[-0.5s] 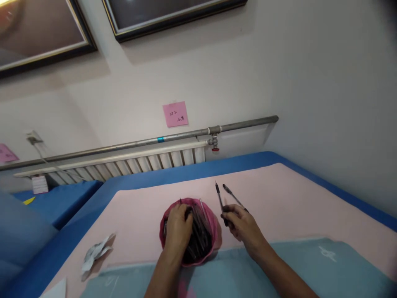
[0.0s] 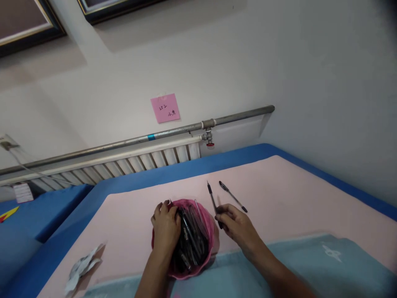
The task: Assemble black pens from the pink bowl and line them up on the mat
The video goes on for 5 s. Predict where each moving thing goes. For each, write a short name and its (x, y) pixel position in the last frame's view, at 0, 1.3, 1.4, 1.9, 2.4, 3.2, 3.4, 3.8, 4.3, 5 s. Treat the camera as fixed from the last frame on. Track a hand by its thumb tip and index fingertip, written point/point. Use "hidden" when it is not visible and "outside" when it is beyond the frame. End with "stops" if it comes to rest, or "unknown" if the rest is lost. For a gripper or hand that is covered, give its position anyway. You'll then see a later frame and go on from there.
black pen with clear barrel: (214, 204) (211, 206) (211, 206) (210, 206) (210, 206) (209, 207) (209, 206) (209, 207) (209, 206) (194, 226)
left hand: (175, 213)/(178, 208) (165, 211)/(168, 206) (160, 211)/(164, 205) (166, 219)/(169, 215) (161, 225)/(171, 222) (164, 223)/(170, 219) (166, 221)/(171, 216) (171, 219)/(176, 217) (173, 220)/(176, 218) (170, 208)/(167, 204)
right hand: (217, 214)/(214, 211) (215, 216)/(213, 215) (215, 216)/(213, 215) (215, 217)/(212, 215) (214, 217)/(212, 215) (214, 216)/(212, 215) (214, 217)/(211, 216) (214, 217)/(212, 216) (215, 217)/(212, 216) (207, 240)/(199, 236)

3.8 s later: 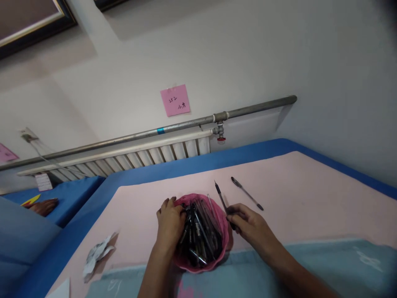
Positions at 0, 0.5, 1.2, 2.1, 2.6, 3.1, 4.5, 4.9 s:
black pen with clear barrel: (223, 203) (223, 202) (207, 222) (215, 210) (214, 210) (214, 205) (203, 223) (202, 223)
small pen tip cone: hidden hidden hidden hidden hidden (197, 208) (177, 203) (184, 207)
left hand: (182, 213)/(186, 211) (184, 215)/(186, 212) (182, 202)/(179, 198) (192, 219)/(196, 216) (190, 211)/(192, 211) (198, 209)/(197, 207) (177, 202)/(175, 202) (185, 204)/(183, 203)
right hand: (228, 214)/(225, 213) (229, 214)/(226, 213) (221, 237)/(213, 232) (227, 225)/(221, 223) (227, 226)/(220, 224) (223, 226)/(218, 221) (219, 240)/(213, 239) (218, 241)/(212, 238)

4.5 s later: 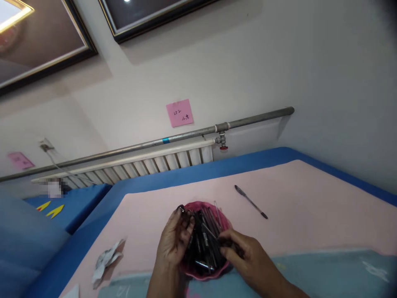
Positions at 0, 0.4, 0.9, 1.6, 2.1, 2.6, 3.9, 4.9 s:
black pen with clear barrel: (208, 230) (207, 230) (209, 230) (207, 230) (207, 227) (208, 234) (219, 216) (218, 217)
small pen tip cone: (182, 209) (190, 213) (191, 213) (187, 212) hidden hidden hidden hidden
left hand: (182, 209)/(181, 209) (190, 211)/(188, 210) (194, 212)/(192, 211) (188, 210)/(186, 211) (189, 212)/(188, 212) (191, 215)/(190, 214) (208, 243)/(205, 236) (208, 239)/(204, 241)
right hand: (223, 247)/(218, 246) (223, 248)/(217, 245) (222, 246)/(215, 243) (220, 247)/(217, 241) (223, 242)/(219, 240) (221, 250)/(218, 247) (233, 228)/(231, 234) (230, 230)/(228, 234)

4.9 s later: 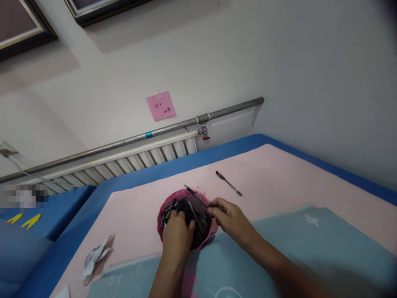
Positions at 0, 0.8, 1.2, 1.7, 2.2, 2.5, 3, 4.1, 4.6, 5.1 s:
black pen with clear barrel: (198, 199) (187, 210) (189, 209) (229, 174) (226, 181) stops
black pen cap: hidden (164, 198) (173, 197) (218, 167) (217, 175) stops
clear pen barrel: hidden hidden hidden hidden hidden hidden hidden (204, 187) (192, 207) (189, 212)
left hand: (192, 219)/(189, 222) (169, 200)/(167, 203) (179, 201)/(177, 203) (165, 201)/(165, 201) (171, 205)/(173, 205) (170, 206)/(173, 205) (179, 213)/(179, 214) (176, 205)/(178, 206) (158, 201)/(156, 201) (155, 201)/(154, 201)
right hand: (209, 208)/(208, 212) (204, 219)/(203, 221) (203, 220)/(202, 222) (237, 180)/(235, 183) (228, 185)/(225, 186) (207, 209)/(206, 210) (206, 211)/(204, 214) (209, 197)/(206, 201) (205, 215)/(201, 216) (206, 218)/(201, 220)

